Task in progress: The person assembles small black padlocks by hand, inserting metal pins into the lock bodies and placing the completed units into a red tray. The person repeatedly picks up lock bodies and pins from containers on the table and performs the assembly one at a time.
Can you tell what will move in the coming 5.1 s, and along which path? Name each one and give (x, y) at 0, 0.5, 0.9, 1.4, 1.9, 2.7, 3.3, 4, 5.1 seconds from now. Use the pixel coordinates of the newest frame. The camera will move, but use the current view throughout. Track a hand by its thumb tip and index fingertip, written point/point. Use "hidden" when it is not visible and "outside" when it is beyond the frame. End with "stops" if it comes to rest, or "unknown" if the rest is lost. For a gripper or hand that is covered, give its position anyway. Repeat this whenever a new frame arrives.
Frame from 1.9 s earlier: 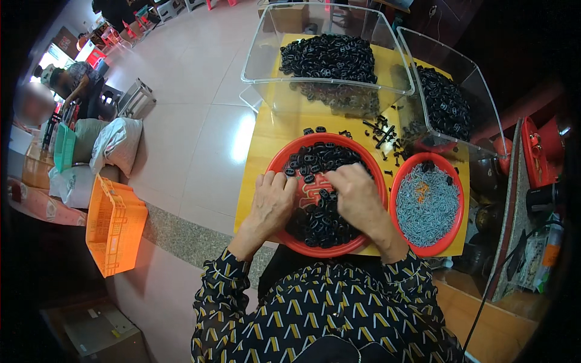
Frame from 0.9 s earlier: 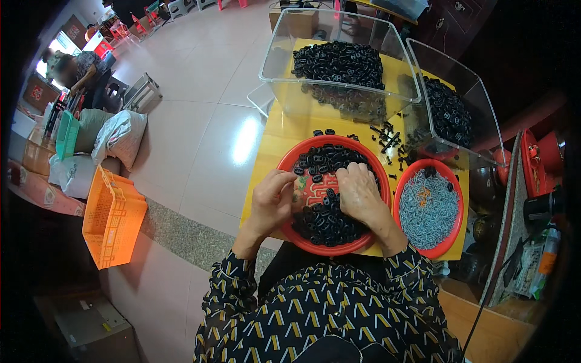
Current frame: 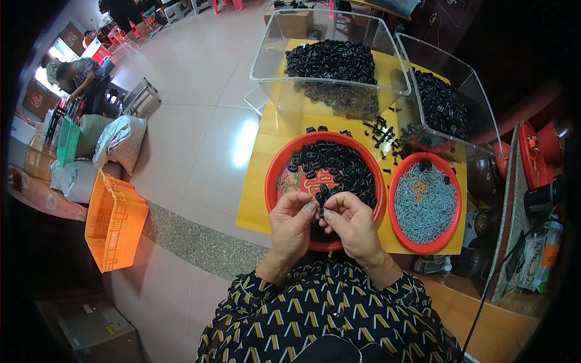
small black plastic insert: (322, 210) (324, 209) (329, 213) (330, 217) (330, 218) (344, 208) (347, 207) (335, 207) (331, 211)
small silver metal pin: (318, 205) (321, 208) (324, 211) (326, 216) (327, 217) (341, 204) (343, 205) hidden (327, 210)
black oval lock body: hidden hidden hidden hidden hidden hidden hidden (330, 207) (315, 212)
left hand: (313, 204)/(309, 196) (319, 211)/(318, 200) (316, 212)/(320, 207) (321, 215)/(324, 215) (323, 217)/(325, 218) (318, 195)/(317, 189) (316, 181)/(313, 175) (327, 211)/(328, 199) (310, 217)/(314, 203)
right hand: (326, 212)/(325, 206) (327, 211)/(327, 203) (332, 214)/(331, 209) (333, 219)/(334, 214) (332, 220)/(333, 216) (343, 211)/(344, 206) (348, 209)/(347, 204) (337, 208)/(335, 203) (332, 214)/(331, 210)

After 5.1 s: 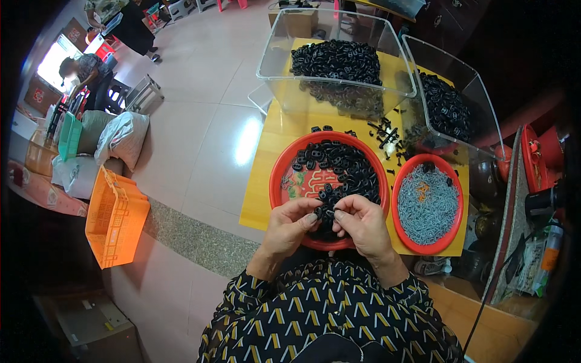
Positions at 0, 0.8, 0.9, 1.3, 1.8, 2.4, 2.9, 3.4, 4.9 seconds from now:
black oval lock body: (320, 211) (324, 215) (324, 215) (327, 218) (330, 222) (333, 219) (328, 216) (330, 219) hidden
left hand: (315, 216)/(319, 202) (321, 222)/(324, 206) (321, 222)/(324, 206) (324, 224)/(328, 209) (325, 227)/(330, 213) (331, 223)/(334, 208) (326, 221)/(327, 205) (329, 227)/(329, 206) (292, 200)/(300, 196)
right hand: (337, 213)/(336, 209) (336, 218)/(338, 215) (336, 218)/(338, 215) (334, 219)/(336, 217) (338, 222)/(336, 219) (338, 217)/(339, 218) (340, 216)/(336, 216) (336, 219)/(335, 220) (340, 187)/(336, 180)

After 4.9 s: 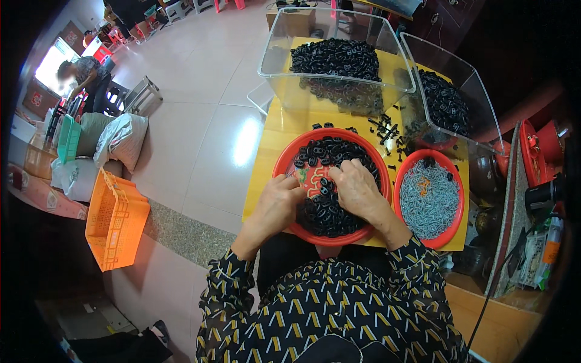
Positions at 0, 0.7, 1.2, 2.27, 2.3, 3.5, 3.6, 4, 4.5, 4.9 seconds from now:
small black plastic insert: hidden (344, 194) (345, 202) (328, 204) (328, 204) (353, 200) (352, 203) (349, 205) (344, 213) (346, 213)
small silver metal pin: hidden hidden (318, 199) (323, 201) (323, 201) (349, 197) (349, 201) (345, 204) (338, 213) (343, 212)
left hand: (295, 197)/(303, 193) (302, 195)/(305, 187) (316, 203)/(315, 199) (317, 200)/(315, 190) (317, 200)/(315, 190) (322, 183)/(331, 176) (321, 184)/(326, 179) (319, 185)/(323, 174) (324, 215)/(326, 197) (329, 221)/(331, 202)
right hand: (342, 184)/(338, 177) (348, 195)/(347, 193) (349, 200)/(345, 198) (330, 207)/(330, 203) (330, 207)/(330, 203) (353, 203)/(353, 199) (353, 205)/(353, 201) (350, 207)/(350, 206) (347, 215)/(346, 212) (346, 216)/(347, 214)

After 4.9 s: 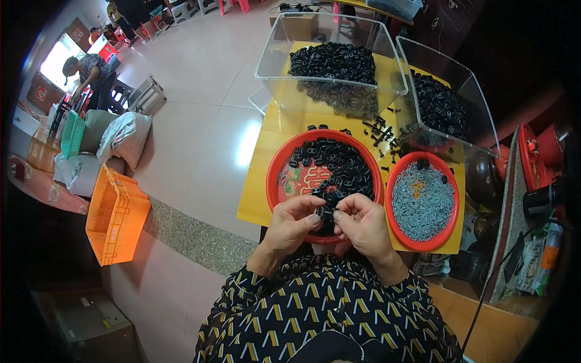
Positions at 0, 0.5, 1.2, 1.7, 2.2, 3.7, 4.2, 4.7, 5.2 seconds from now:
small black plastic insert: hidden hidden hidden hidden hidden hidden hidden (317, 186) (328, 194)
left hand: (318, 218)/(322, 200) (321, 220)/(323, 201) (322, 221)/(327, 208) (323, 221)/(328, 207) (317, 217)/(320, 200) (285, 204)/(286, 191) (277, 197)/(276, 187) (287, 191)/(288, 184) (297, 186)/(292, 176)
right hand: (335, 214)/(336, 212) (336, 214)/(338, 211) (332, 218)/(332, 214) (330, 216)/(330, 212) (334, 208)/(328, 207) (322, 209)/(322, 203) (324, 197)/(317, 193) (327, 191)/(324, 186) (332, 196)/(330, 191)

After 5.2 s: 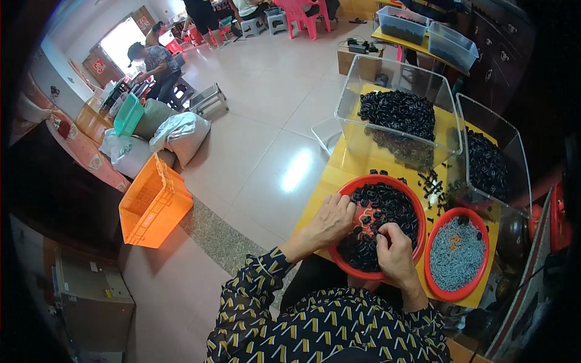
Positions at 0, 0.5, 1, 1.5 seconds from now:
small silver metal pin: hidden (372, 235) (371, 241) (372, 248)
left hand: (351, 222)/(348, 212) (367, 237)/(369, 234) (371, 246)/(372, 243) (354, 237)/(355, 233)
right hand: (382, 236)/(382, 232) (380, 236)/(380, 232) (376, 239)/(375, 235) (377, 246)/(377, 245)

